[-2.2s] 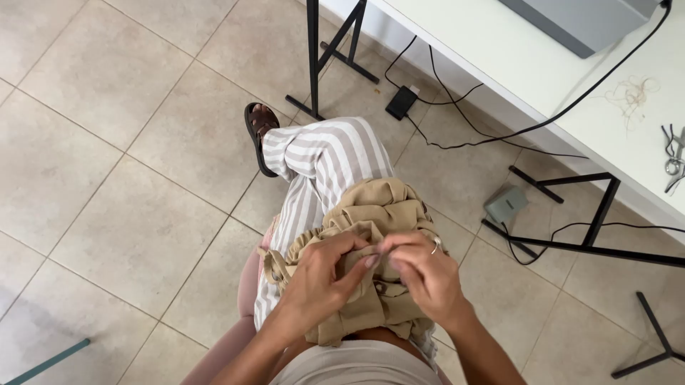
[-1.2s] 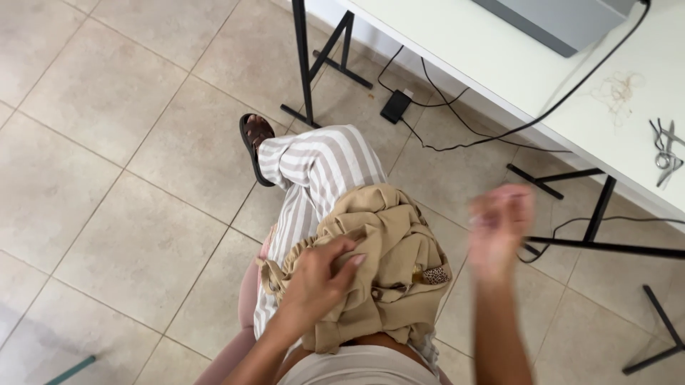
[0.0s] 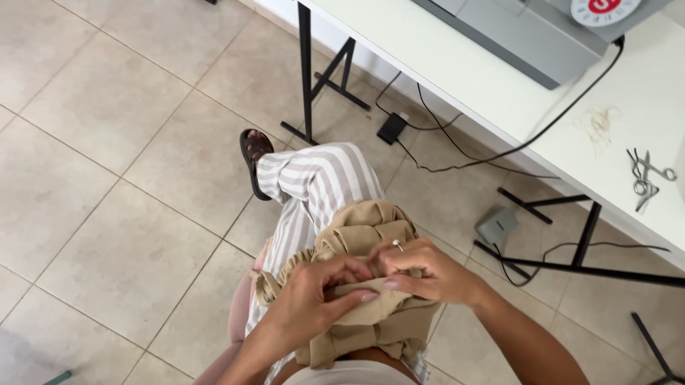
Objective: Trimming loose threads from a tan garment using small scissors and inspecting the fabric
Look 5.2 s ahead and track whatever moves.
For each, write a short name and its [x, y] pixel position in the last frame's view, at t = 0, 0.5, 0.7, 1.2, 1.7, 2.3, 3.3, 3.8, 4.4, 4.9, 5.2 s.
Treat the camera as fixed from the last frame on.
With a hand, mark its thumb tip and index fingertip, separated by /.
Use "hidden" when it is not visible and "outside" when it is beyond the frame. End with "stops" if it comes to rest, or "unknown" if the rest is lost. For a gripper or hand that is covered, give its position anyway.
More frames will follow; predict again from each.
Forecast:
left hand: [375, 301]/[374, 285] [370, 303]/[350, 316] [376, 296]/[366, 305] [393, 302]/[389, 309] [393, 291]/[412, 284] [394, 286]/[414, 285] [364, 316]/[327, 327] [367, 337]/[329, 329] [334, 262]/[335, 226] [360, 257]/[373, 256] [389, 295]/[380, 314]
right hand: [381, 283]/[399, 291] [400, 279]/[410, 289] [409, 275]/[417, 289] [410, 280]/[426, 295] [413, 303]/[422, 278] [406, 292]/[415, 284] [457, 260]/[462, 280] [499, 304]/[465, 311] [381, 342]/[391, 338] [390, 265]/[400, 261] [397, 258]/[352, 248]

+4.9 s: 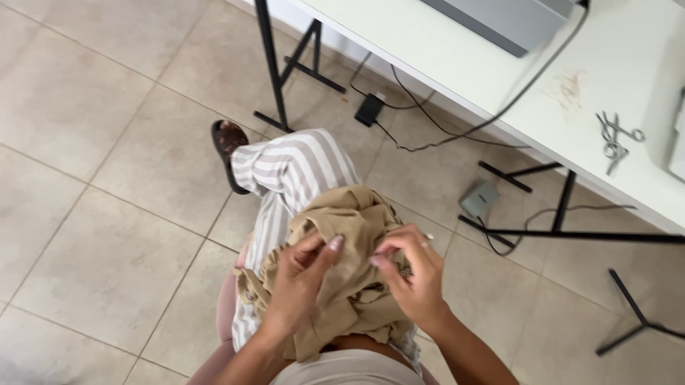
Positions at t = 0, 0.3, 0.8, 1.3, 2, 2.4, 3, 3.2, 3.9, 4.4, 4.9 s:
left hand: [338, 248]/[351, 246] [368, 285]/[360, 304] [354, 311]/[341, 287] [353, 297]/[339, 311] [357, 304]/[368, 294] [354, 284]/[377, 283] [341, 275]/[319, 312] [341, 275]/[317, 311] [342, 264]/[352, 273] [346, 263]/[345, 261] [344, 250]/[336, 238]
right hand: [371, 252]/[380, 248] [370, 247]/[327, 240] [360, 267]/[365, 279] [372, 258]/[386, 276] [379, 254]/[391, 276] [372, 290]/[375, 277] [406, 276]/[409, 274] [396, 295]/[404, 262] [352, 279]/[361, 273] [357, 276]/[361, 278] [358, 262]/[364, 270]

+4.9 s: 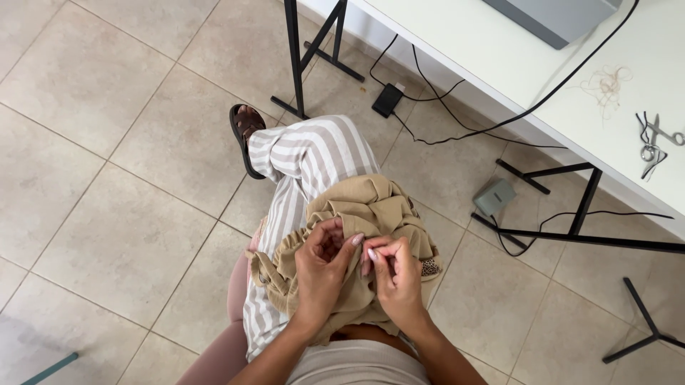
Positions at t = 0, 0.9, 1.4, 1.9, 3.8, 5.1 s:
tan garment: [351, 252] [355, 252] [352, 254] [353, 254] [353, 250] [363, 234]
small metal scissors: [654, 137] [654, 137] [654, 137] [654, 137] [654, 142] [399, 315]
left hand: [360, 237]/[352, 225] [364, 237]/[356, 224] [366, 241]/[361, 231] [359, 235]/[355, 235] [375, 261]/[382, 231] [386, 283]/[383, 248]
right hand: [374, 250]/[379, 259] [375, 247]/[378, 257] [378, 248]/[381, 243] [374, 242]/[373, 244] [653, 152]/[641, 140] [378, 353]/[381, 316]

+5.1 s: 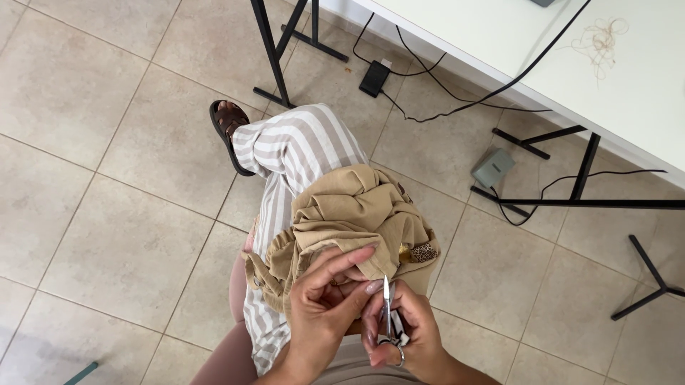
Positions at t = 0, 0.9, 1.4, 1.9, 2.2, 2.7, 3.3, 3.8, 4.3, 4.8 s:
small metal scissors: [390, 321] [392, 321] [393, 322] [393, 324] [394, 323] [428, 314] [401, 326] [407, 322] [402, 325] [401, 324]
left hand: [376, 286]/[369, 250] [376, 289]/[372, 254] [379, 291]/[376, 256] [379, 290]/[377, 256] [379, 292]/[377, 257] [379, 291]/[372, 259] [378, 291]/[374, 261] [378, 293]/[376, 264] [377, 291]/[377, 269] [377, 290]/[381, 274]
right hand: [372, 361]/[375, 318] [380, 361]/[371, 321] [384, 360]/[371, 322] [380, 362]/[373, 321] [381, 362]/[374, 322] [400, 344]/[402, 313] [393, 367]/[373, 326] [394, 365]/[378, 323] [397, 367]/[373, 329] [398, 366]/[372, 329]

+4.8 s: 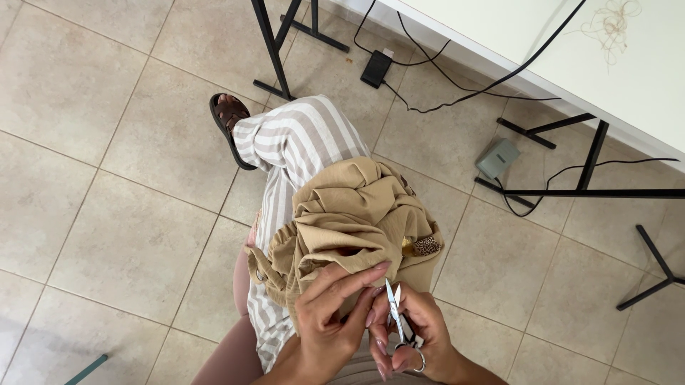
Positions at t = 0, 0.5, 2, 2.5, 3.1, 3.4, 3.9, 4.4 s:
small metal scissors: [398, 323] [398, 323] [454, 316] [435, 302] [403, 282] [399, 266] outside outside
left hand: [377, 285]/[381, 268] [374, 283]/[382, 269] [378, 289]/[369, 252] [377, 283]/[375, 254] [358, 257]/[365, 247] [351, 248]/[356, 238] [359, 246]/[361, 216] [350, 239]/[357, 216]
right hand: [399, 362]/[372, 323] [396, 357]/[375, 321] [409, 316]/[415, 305] [390, 277]/[414, 290] [386, 266]/[398, 276] [379, 262]/[389, 267] outside [681, 22]/outside

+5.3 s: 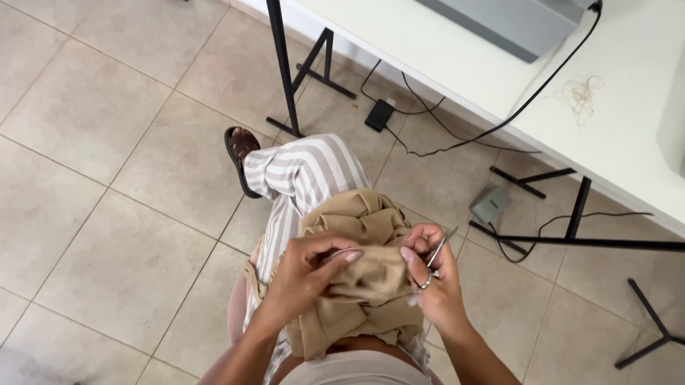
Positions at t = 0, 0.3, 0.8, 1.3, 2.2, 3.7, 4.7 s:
tan garment: [348, 273] [346, 276] [340, 273] [342, 271] [343, 271] [345, 270] [338, 263]
small metal scissors: [433, 260] [441, 272] [451, 311] [447, 306] [429, 308] [425, 280] [434, 319]
left hand: [354, 259]/[365, 255] [350, 254]/[357, 270] [374, 280]/[385, 287] [364, 269]/[363, 298] [377, 276]/[370, 300] [373, 300]/[386, 278] [372, 288]/[396, 282]
right hand: [403, 254]/[405, 247] [412, 261]/[422, 256] [421, 297]/[405, 273] [410, 290]/[427, 292] [387, 279]/[392, 275] [385, 289]/[390, 244] [415, 279]/[418, 288]

